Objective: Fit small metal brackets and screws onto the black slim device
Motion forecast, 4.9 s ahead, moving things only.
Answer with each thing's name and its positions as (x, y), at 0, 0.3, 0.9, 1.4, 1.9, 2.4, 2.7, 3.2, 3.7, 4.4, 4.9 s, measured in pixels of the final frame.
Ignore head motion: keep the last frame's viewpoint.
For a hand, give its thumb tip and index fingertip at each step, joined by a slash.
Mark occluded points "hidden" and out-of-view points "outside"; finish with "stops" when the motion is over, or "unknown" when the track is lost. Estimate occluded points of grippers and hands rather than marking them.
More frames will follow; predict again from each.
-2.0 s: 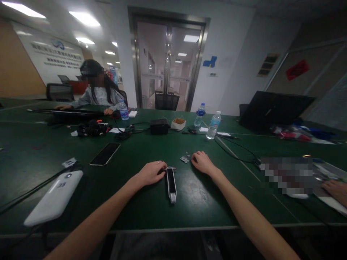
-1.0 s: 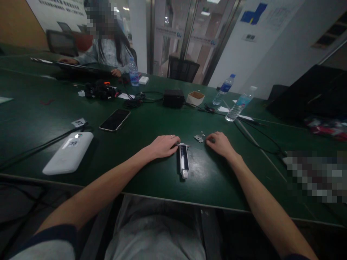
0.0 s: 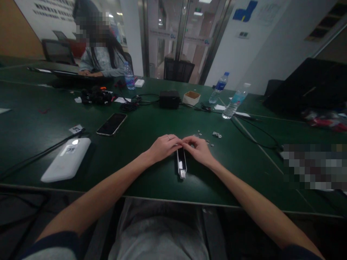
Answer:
left hand: (181, 146)/(181, 145) (180, 146)/(179, 144) (173, 143)/(176, 140) (172, 147)/(173, 145) (173, 147)/(174, 145) (174, 147)/(174, 145) (174, 147)/(174, 145) (174, 147)/(174, 145) (175, 146)/(175, 145) (176, 146)/(177, 143) (178, 148)/(180, 147)
right hand: (182, 144)/(181, 144) (182, 144)/(180, 143) (191, 142)/(188, 143) (192, 146)/(190, 146) (188, 147)/(187, 148) (188, 147)/(187, 147) (188, 147)/(187, 147) (199, 137)/(198, 138) (209, 142)/(207, 141) (191, 143)/(191, 143) (182, 148)/(183, 146)

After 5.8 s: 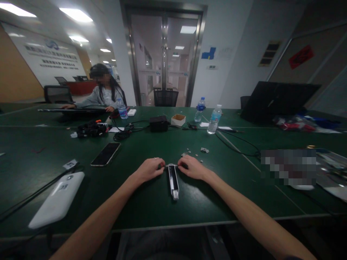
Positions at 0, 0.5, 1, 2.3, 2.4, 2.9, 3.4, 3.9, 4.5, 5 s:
right hand: (180, 167)/(179, 167) (179, 166)/(179, 167) (180, 167)/(179, 167) (180, 167)/(179, 167) (179, 167)/(179, 167) (179, 167)/(179, 167) (180, 167)/(179, 167) (180, 168)/(179, 168) (179, 168)/(179, 168) (190, 153)/(189, 151)

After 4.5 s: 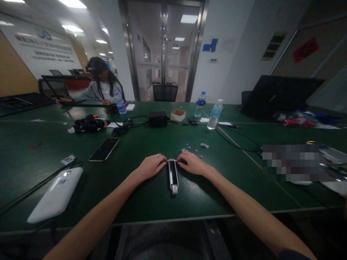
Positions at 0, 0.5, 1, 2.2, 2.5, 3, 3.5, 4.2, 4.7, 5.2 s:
small metal bracket: (204, 145) (204, 145) (204, 145) (167, 161) (162, 154) (161, 159) (161, 160) (162, 162) stops
left hand: (166, 164)/(167, 162) (166, 163)/(167, 162) (166, 163)/(167, 161) (169, 161)/(170, 158) (162, 153)/(163, 151) (161, 157)/(162, 157) (162, 157)/(163, 157) (162, 160)/(163, 161) (163, 161)/(163, 162) (164, 163)/(164, 163)
right hand: (178, 163)/(178, 163) (189, 149)/(189, 146) (208, 143)/(212, 137) (173, 165)/(168, 168) (174, 160)/(171, 159) (178, 162)/(178, 163) stops

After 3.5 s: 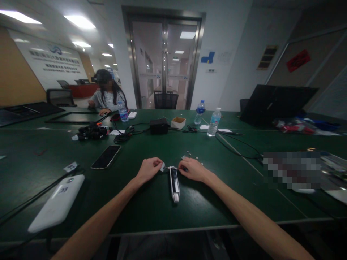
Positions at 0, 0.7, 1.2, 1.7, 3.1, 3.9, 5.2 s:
left hand: (163, 164)/(164, 164) (163, 167)/(164, 168) (164, 169)/(164, 169) (165, 170)/(165, 171) (166, 172)/(165, 171) stops

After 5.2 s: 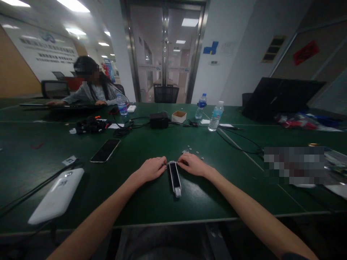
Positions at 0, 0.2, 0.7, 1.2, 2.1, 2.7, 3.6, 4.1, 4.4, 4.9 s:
small metal bracket: (185, 152) (185, 152) (185, 152) (185, 153) (185, 155) (184, 164) stops
tiny silver screw: (203, 157) (203, 157) (203, 157) hidden hidden hidden hidden hidden (200, 156) (186, 159)
right hand: (178, 164)/(179, 165) (178, 164)/(179, 165) (179, 164)/(179, 164) (183, 161)/(181, 159) (184, 159)/(187, 157) (186, 168)/(182, 162) (185, 169)/(179, 164) (184, 162)/(182, 158) (200, 156)/(201, 156) (185, 159)/(186, 160)

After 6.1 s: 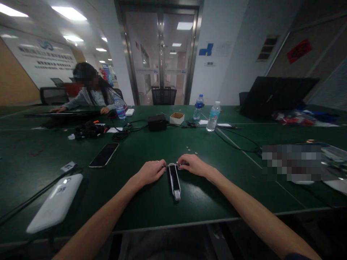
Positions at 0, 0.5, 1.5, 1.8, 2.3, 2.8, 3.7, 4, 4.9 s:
right hand: (179, 168)/(178, 165) (179, 166)/(178, 165) (180, 167)/(179, 165) (180, 167)/(180, 165) (180, 167)/(179, 164) (180, 166)/(179, 164) (180, 165)/(179, 164) (180, 166)/(179, 165) (197, 156)/(194, 155)

